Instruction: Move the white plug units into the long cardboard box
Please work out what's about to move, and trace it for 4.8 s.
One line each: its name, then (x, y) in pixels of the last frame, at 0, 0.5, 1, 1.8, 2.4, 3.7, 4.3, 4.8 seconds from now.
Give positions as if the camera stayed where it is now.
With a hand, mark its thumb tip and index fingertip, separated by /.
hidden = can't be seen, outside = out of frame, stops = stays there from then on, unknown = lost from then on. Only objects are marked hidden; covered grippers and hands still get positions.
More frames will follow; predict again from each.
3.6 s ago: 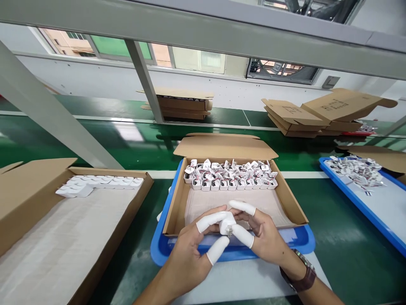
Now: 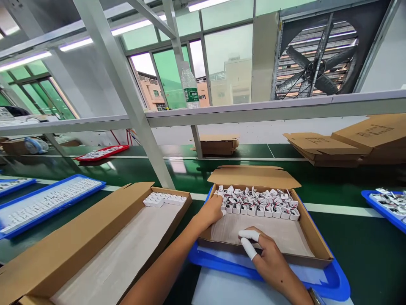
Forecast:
white plug unit: (223, 208) (223, 207) (222, 202) (240, 236) (236, 226) (235, 229) (237, 231) (239, 231)
left hand: (225, 209)/(223, 204) (225, 206)/(224, 200) (228, 204)/(226, 187) (240, 246)/(245, 230) (233, 234)/(236, 221) (235, 233)/(241, 224) (235, 236)/(241, 225) (237, 242)/(243, 230)
right hand: (246, 241)/(237, 238) (241, 245)/(234, 244) (242, 241)/(235, 238) (251, 234)/(249, 221) (246, 236)/(242, 228) (247, 242)/(238, 226) (245, 241)/(242, 221) (245, 241)/(239, 224)

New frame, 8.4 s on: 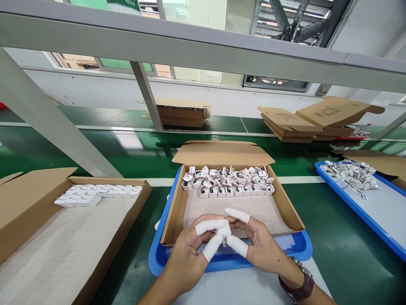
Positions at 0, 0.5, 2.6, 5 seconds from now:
left hand: (223, 239)/(228, 222) (222, 241)/(223, 225) (223, 238)/(218, 219) (221, 239)/(221, 224)
right hand: (227, 240)/(223, 213) (229, 242)/(223, 219) (227, 240)/(221, 220) (232, 240)/(229, 226)

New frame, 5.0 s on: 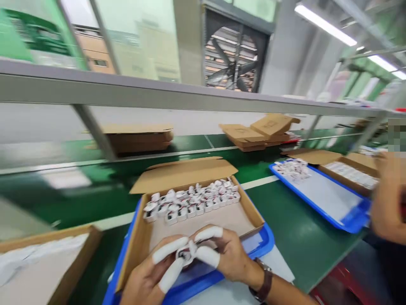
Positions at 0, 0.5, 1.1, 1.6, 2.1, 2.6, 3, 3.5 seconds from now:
white plug unit: (187, 252) (183, 256) (184, 255) (181, 261) (179, 258) (178, 257) (178, 254) (183, 251)
left hand: (184, 262)/(185, 246) (182, 259)/(187, 245) (185, 261)/(191, 247) (181, 262)/(188, 251) (180, 259)/(183, 255) (181, 259)/(184, 253) (181, 256)/(183, 250) (181, 259)/(185, 235)
right hand: (193, 258)/(190, 245) (193, 265)/(190, 260) (198, 259)/(190, 245) (196, 266)/(182, 258) (197, 264)/(183, 257) (198, 265)/(181, 264) (196, 267)/(181, 267) (203, 257)/(185, 252)

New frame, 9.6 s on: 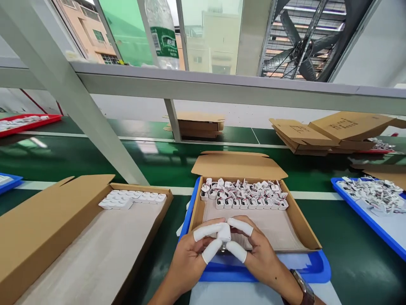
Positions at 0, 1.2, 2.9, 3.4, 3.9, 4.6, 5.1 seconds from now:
white plug unit: (225, 234) (224, 233) hidden (232, 237) (231, 237) (227, 229) (231, 228)
right hand: (230, 244)/(226, 223) (228, 242)/(224, 219) (261, 269)/(246, 242) (236, 246)/(230, 226) (236, 248)/(230, 226) (241, 268)/(228, 260) (246, 260)/(236, 252)

